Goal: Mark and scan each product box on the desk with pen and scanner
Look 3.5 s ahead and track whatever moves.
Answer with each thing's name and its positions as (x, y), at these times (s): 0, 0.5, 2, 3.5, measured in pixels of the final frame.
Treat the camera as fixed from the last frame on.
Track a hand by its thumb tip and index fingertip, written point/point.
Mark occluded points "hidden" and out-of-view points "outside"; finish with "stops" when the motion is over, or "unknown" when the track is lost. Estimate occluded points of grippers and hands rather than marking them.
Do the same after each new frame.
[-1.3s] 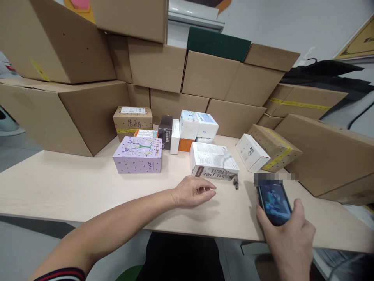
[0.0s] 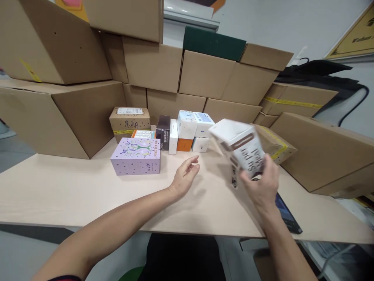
white Super Meal box: (238, 147) (231, 142) (236, 141) (236, 141)
blue-white Manhua tissue pack: (204, 124) (204, 124) (218, 134) (204, 164)
left hand: (198, 165)/(198, 157) (199, 168)/(203, 168) (188, 159)/(189, 154) (186, 153)/(185, 149)
right hand: (244, 168)/(265, 152) (235, 137)/(245, 136) (239, 134)/(238, 135) (219, 161)/(214, 161)

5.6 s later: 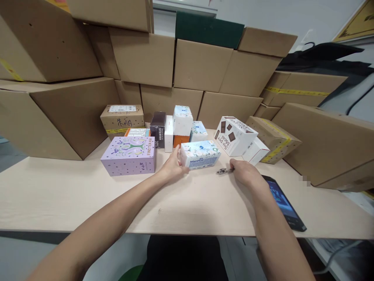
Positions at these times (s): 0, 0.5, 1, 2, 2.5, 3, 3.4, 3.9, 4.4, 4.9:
black handheld scanner: (285, 203) (285, 203) (285, 203) (285, 203) (285, 203) (285, 203) (285, 203) (268, 194) (250, 192) (198, 146)
blue-white Manhua tissue pack: (200, 155) (200, 154) (203, 158) (204, 157) (205, 157) (204, 156) (201, 153) (198, 152) (207, 149) (207, 149)
black and clear pen: (226, 171) (251, 149) (228, 159) (211, 165) (212, 165) (238, 157) (228, 172) (221, 169) stops
left hand: (190, 170)/(181, 144) (191, 168)/(186, 148) (194, 167)/(185, 149) (193, 164)/(187, 148) (193, 164)/(189, 149) (190, 159)/(181, 147) (188, 154)/(185, 151) (182, 152)/(178, 148) (201, 178)/(200, 186) (190, 148)/(199, 145)
right hand: (238, 170)/(231, 170) (235, 147)/(241, 149) (218, 153)/(213, 152) (201, 159)/(199, 162) (200, 159)/(198, 162) (240, 150)/(238, 143) (238, 168)/(232, 167) (257, 192)/(284, 189) (248, 196)/(269, 184) (198, 159)/(214, 138)

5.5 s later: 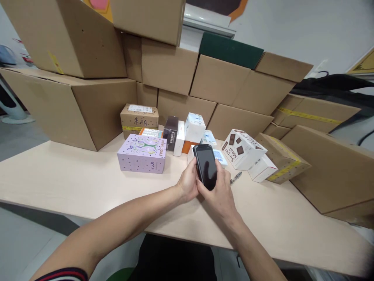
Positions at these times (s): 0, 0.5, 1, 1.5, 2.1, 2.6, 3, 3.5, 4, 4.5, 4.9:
black handheld scanner: (206, 166) (208, 166) (208, 167) (210, 165) (295, 208) (283, 204) (299, 223) stops
blue-white Manhua tissue pack: (218, 158) (218, 158) (218, 158) (218, 158) (210, 161) (211, 166) (211, 168) (231, 148) (227, 148) stops
blue-white Manhua tissue pack: (208, 138) (208, 138) (208, 138) (208, 138) (208, 138) (208, 138) (208, 138) (208, 138) (201, 142) (210, 149) (207, 165)
left hand: (198, 157)/(213, 157) (200, 159)/(213, 158) (201, 158)/(213, 158) (201, 158)/(215, 156) (201, 158)/(202, 153) unknown
right hand: (199, 179)/(216, 159) (200, 179)/(218, 160) (200, 179)/(217, 160) (203, 179)/(223, 157) (280, 210)/(318, 201) (267, 196)/(276, 189) (222, 165)/(227, 154) (230, 152)/(243, 149) (202, 144)/(208, 139) (224, 150)/(226, 146) (220, 173)/(219, 156)

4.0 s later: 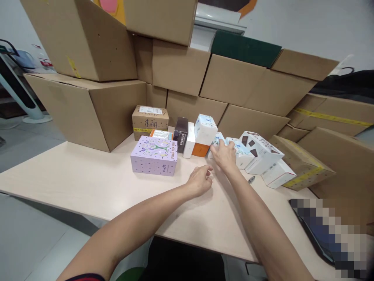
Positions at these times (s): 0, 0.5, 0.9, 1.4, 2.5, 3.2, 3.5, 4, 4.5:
blue-white Manhua tissue pack: (216, 145) (227, 154) (239, 177) (241, 173) (263, 174) (245, 172) (240, 171) (245, 172) (255, 173)
black and clear pen: (251, 180) (251, 180) (251, 180) (251, 180) (251, 180) (251, 180) (255, 187) (255, 188) (278, 177)
left hand: (208, 179)/(213, 170) (203, 171)/(206, 162) (195, 154)/(202, 155) unknown
right hand: (213, 146)/(220, 141) (238, 153)/(240, 149) (235, 178)/(232, 160) (240, 167)/(236, 164) (245, 169)/(242, 175) (250, 172)/(242, 170) (258, 186)/(248, 175) (257, 186)/(248, 185) (264, 177)/(261, 175)

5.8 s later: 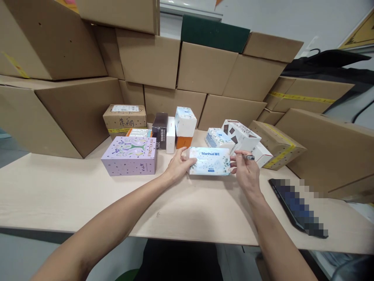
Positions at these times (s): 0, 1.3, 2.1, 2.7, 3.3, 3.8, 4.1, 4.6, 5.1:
black handheld scanner: (297, 207) (297, 207) (297, 207) (297, 207) (297, 207) (288, 200) (284, 199) (213, 156) (211, 163)
blue-white Manhua tissue pack: (209, 162) (209, 164) (203, 165) (204, 164) (205, 162) (204, 162) (193, 157) stops
black and clear pen: (245, 158) (240, 146) (210, 147) (211, 146) (226, 166) (228, 179) stops
left hand: (195, 159)/(187, 148) (203, 173)/(207, 164) (202, 173)/(206, 164) (201, 173)/(206, 164) (195, 166)/(202, 159) (197, 168)/(204, 159) (205, 188)/(212, 185) (205, 172)/(204, 155) (205, 172)/(202, 155)
right hand: (237, 151)/(234, 153) (232, 141)/(228, 141) (208, 146)/(208, 151) (220, 142)/(219, 147) (232, 170)/(232, 168) (271, 192)/(299, 185) (275, 196)/(303, 194) (213, 168)/(234, 149) (208, 173)/(229, 155)

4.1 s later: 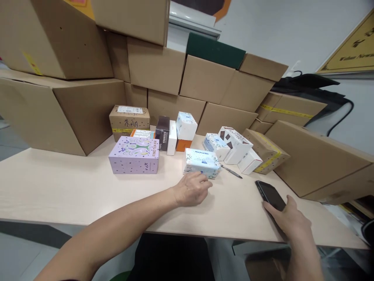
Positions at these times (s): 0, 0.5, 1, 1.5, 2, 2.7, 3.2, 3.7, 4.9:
black handheld scanner: (272, 198) (215, 157) (212, 163) (213, 162) (213, 161) (218, 163) (266, 187) (260, 189) (272, 196)
blue-white Manhua tissue pack: (202, 163) (202, 163) (202, 163) (202, 163) (202, 163) (202, 163) (203, 163) (203, 164) (230, 129)
left hand: (205, 187)/(211, 185) (205, 173)/(204, 157) (205, 172)/(202, 157) (206, 172)/(204, 157) (206, 170)/(203, 157) (204, 174)/(206, 160) (188, 156)/(185, 151) (189, 158)/(190, 157) (189, 165)/(193, 158)
right hand: (264, 197)/(288, 196) (212, 169)/(231, 153) (208, 173)/(226, 158) (209, 173)/(228, 157) (208, 173)/(228, 156) (213, 172)/(235, 157) (256, 187)/(284, 186) (246, 178)/(248, 177) (227, 139)/(253, 128)

